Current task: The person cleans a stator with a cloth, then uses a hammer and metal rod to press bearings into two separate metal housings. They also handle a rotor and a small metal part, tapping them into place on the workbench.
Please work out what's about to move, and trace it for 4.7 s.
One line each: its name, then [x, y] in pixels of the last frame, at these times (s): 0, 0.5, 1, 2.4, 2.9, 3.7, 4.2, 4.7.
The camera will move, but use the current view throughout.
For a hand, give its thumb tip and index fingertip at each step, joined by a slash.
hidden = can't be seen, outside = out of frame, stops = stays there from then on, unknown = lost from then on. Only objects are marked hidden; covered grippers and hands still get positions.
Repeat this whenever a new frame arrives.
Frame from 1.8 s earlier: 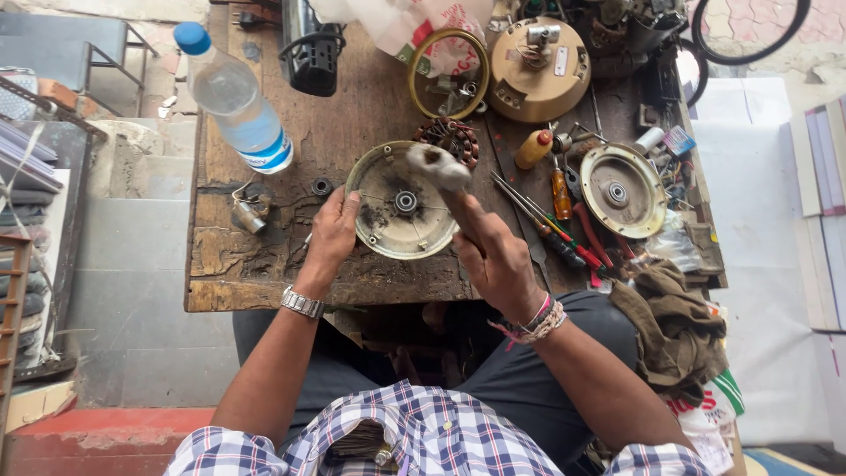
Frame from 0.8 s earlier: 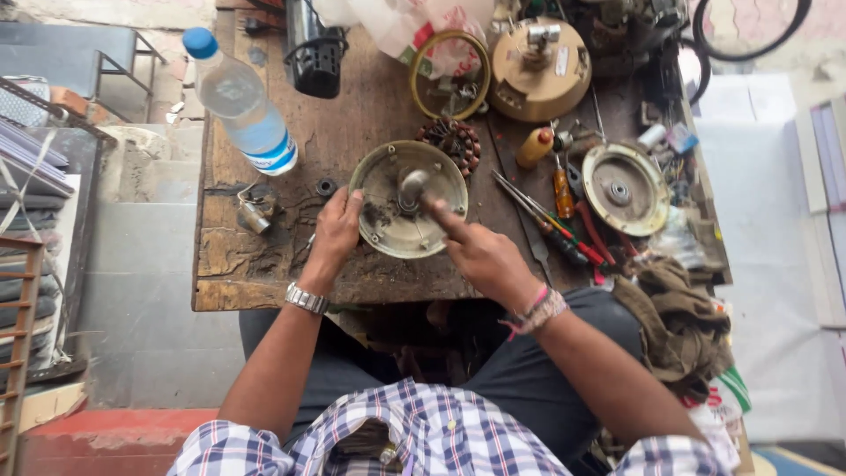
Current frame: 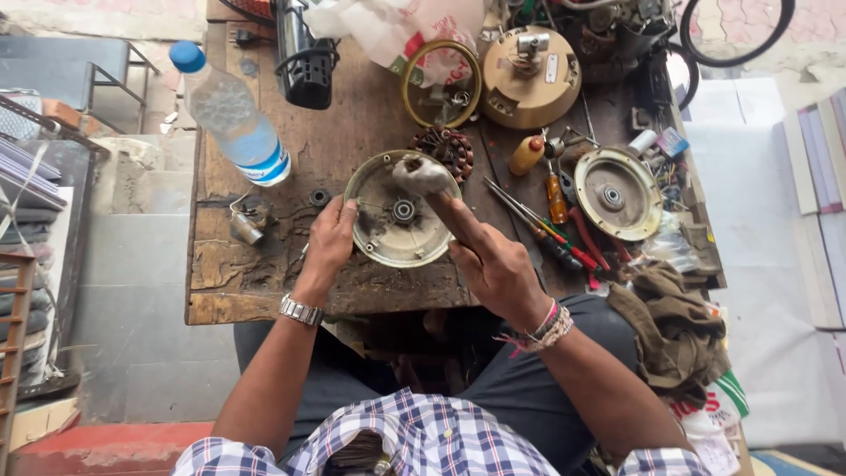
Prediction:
ball-peen hammer with wooden handle: [439, 197] [451, 177] [433, 187] [463, 173] [417, 181] [554, 219] [544, 235] [623, 236]
cream round metal housing with bearing: [403, 209] [406, 207] [407, 208] [317, 111] [343, 104] [366, 172] [334, 197] [345, 185]
left hand: [351, 201]/[356, 196] [353, 196]/[356, 199] [353, 193]/[358, 194] [286, 138]/[275, 130] [304, 126]/[292, 116] [361, 202]/[363, 188] [336, 238]/[341, 231] [341, 224]/[348, 214]
right hand: [451, 251]/[453, 201] [453, 247]/[453, 200] [450, 247]/[449, 202] [473, 216]/[487, 174] [422, 219]/[427, 179] [548, 241]/[556, 221] [560, 247]/[560, 223] [418, 234]/[388, 209]

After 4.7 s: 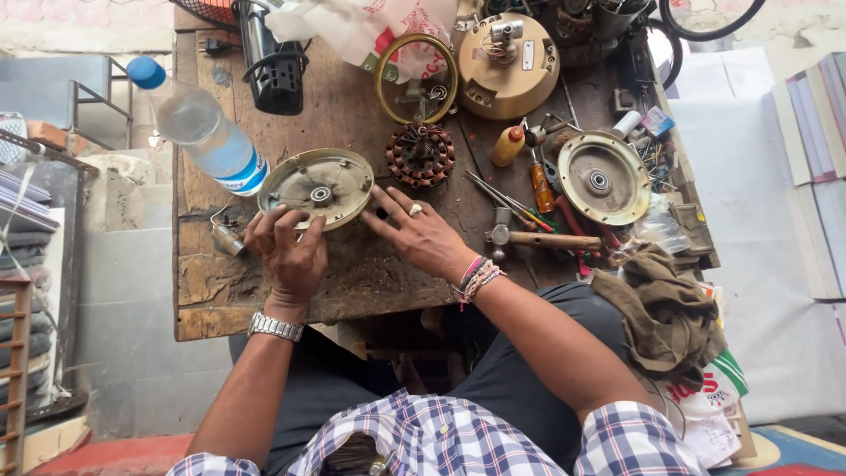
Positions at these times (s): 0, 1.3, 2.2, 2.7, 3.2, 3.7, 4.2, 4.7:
cream round metal housing with bearing: [317, 190] [339, 130] stops
short hollow metal cylinder: [382, 212] hidden hidden hidden [490, 160] [526, 174] stops
copper-wound stator with shaft: [420, 155] [420, 155] [420, 155] [420, 155] [435, 151] [444, 198] [420, 219] [396, 229]
left hand: [318, 230]/[324, 220] [483, 348]/[537, 323] [536, 471]/[585, 448] [400, 193]/[388, 159] [442, 138]/[437, 125] [453, 166]/[435, 128] [392, 197]/[415, 189] [370, 198]/[406, 213]
right hand: [397, 235]/[364, 211] [448, 218]/[451, 192] [451, 262]/[452, 229] [521, 196]/[518, 170] [478, 165]/[483, 146] [443, 177]/[449, 175] [447, 176]/[446, 188] [447, 176]/[448, 175]

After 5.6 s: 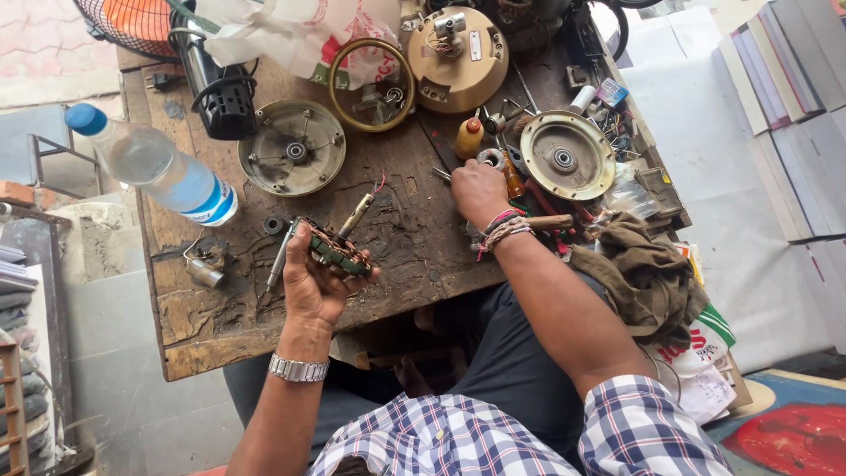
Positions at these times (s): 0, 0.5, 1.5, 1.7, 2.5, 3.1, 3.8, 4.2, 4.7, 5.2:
copper-wound stator with shaft: [332, 249] [328, 248] [330, 237] [332, 240] [322, 225] [332, 199] [350, 166] [346, 168] [349, 166] [355, 162]
flat metal file: [438, 151] [438, 151] [438, 151] [424, 155] [458, 35] [506, 28] [359, 158] [360, 138] [363, 126] [377, 102]
left hand: [301, 229]/[331, 234] [291, 228]/[324, 231] [299, 218]/[329, 223] [300, 223]/[330, 225] [289, 207]/[317, 210] [301, 173]/[326, 174] [340, 155]/[335, 128] [339, 155]/[323, 129] [355, 162]/[327, 129] [379, 179]/[330, 117]
right hand: [463, 187]/[465, 186] [461, 187]/[461, 187] [429, 186]/[443, 171] [438, 181]/[448, 171] [461, 106]/[470, 85] [464, 114]/[463, 104] [402, 220]/[406, 171] [407, 208]/[415, 161] [416, 205]/[418, 155] [421, 195]/[429, 145]

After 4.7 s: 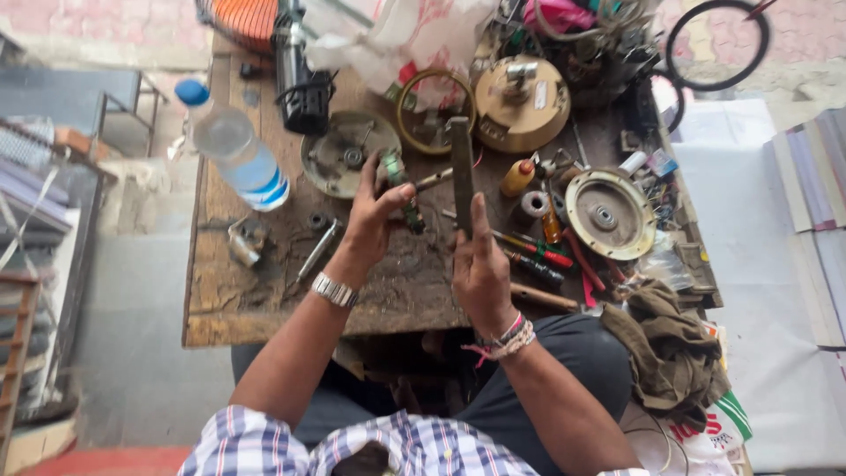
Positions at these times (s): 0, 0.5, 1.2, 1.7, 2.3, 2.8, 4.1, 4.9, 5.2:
copper-wound stator with shaft: [399, 190] [406, 188] [406, 220] [394, 227] [397, 222] [408, 239] [396, 228] [406, 242] [394, 235]
flat metal file: [461, 176] [476, 166] [462, 196] [429, 220] [442, 205] [452, 210] [433, 207] [445, 215] [435, 209]
left hand: [408, 189]/[385, 151] [427, 209]/[392, 141] [423, 256]/[401, 189] [410, 264]/[386, 187] [414, 259]/[387, 183] [422, 274]/[405, 203] [412, 264]/[386, 195] [422, 279]/[401, 206] [412, 270]/[382, 198]
right hand: [456, 241]/[470, 194] [463, 232]/[483, 187] [462, 245]/[482, 201] [432, 269]/[447, 231] [433, 259]/[447, 222] [453, 254]/[470, 215] [434, 260]/[444, 222] [448, 261]/[463, 221] [437, 262]/[451, 226]

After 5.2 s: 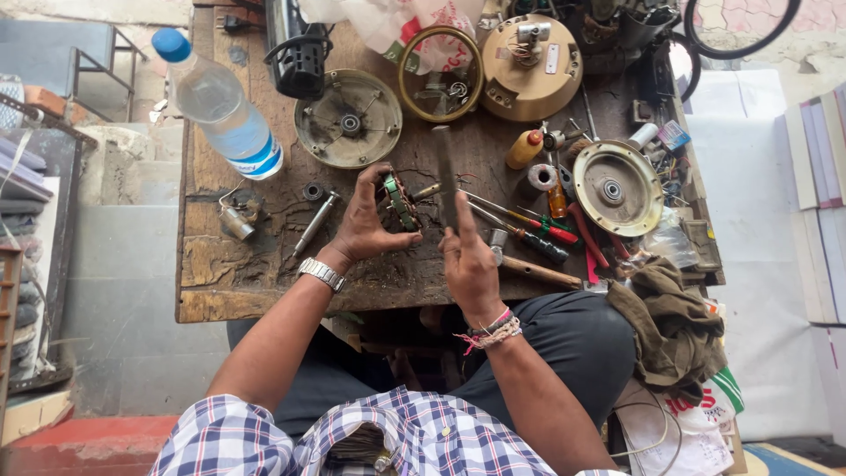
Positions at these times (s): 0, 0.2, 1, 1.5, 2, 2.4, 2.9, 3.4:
flat metal file: [446, 177] [416, 195] [426, 194] [434, 186] [435, 181] [431, 185] [458, 176] [440, 179]
right hand: [446, 234]/[463, 196] [436, 241]/[440, 197] [440, 240]/[447, 196] [442, 237]/[453, 193] [439, 236]/[451, 193] [434, 237]/[442, 193] [457, 227]/[478, 185] [446, 227]/[464, 184]

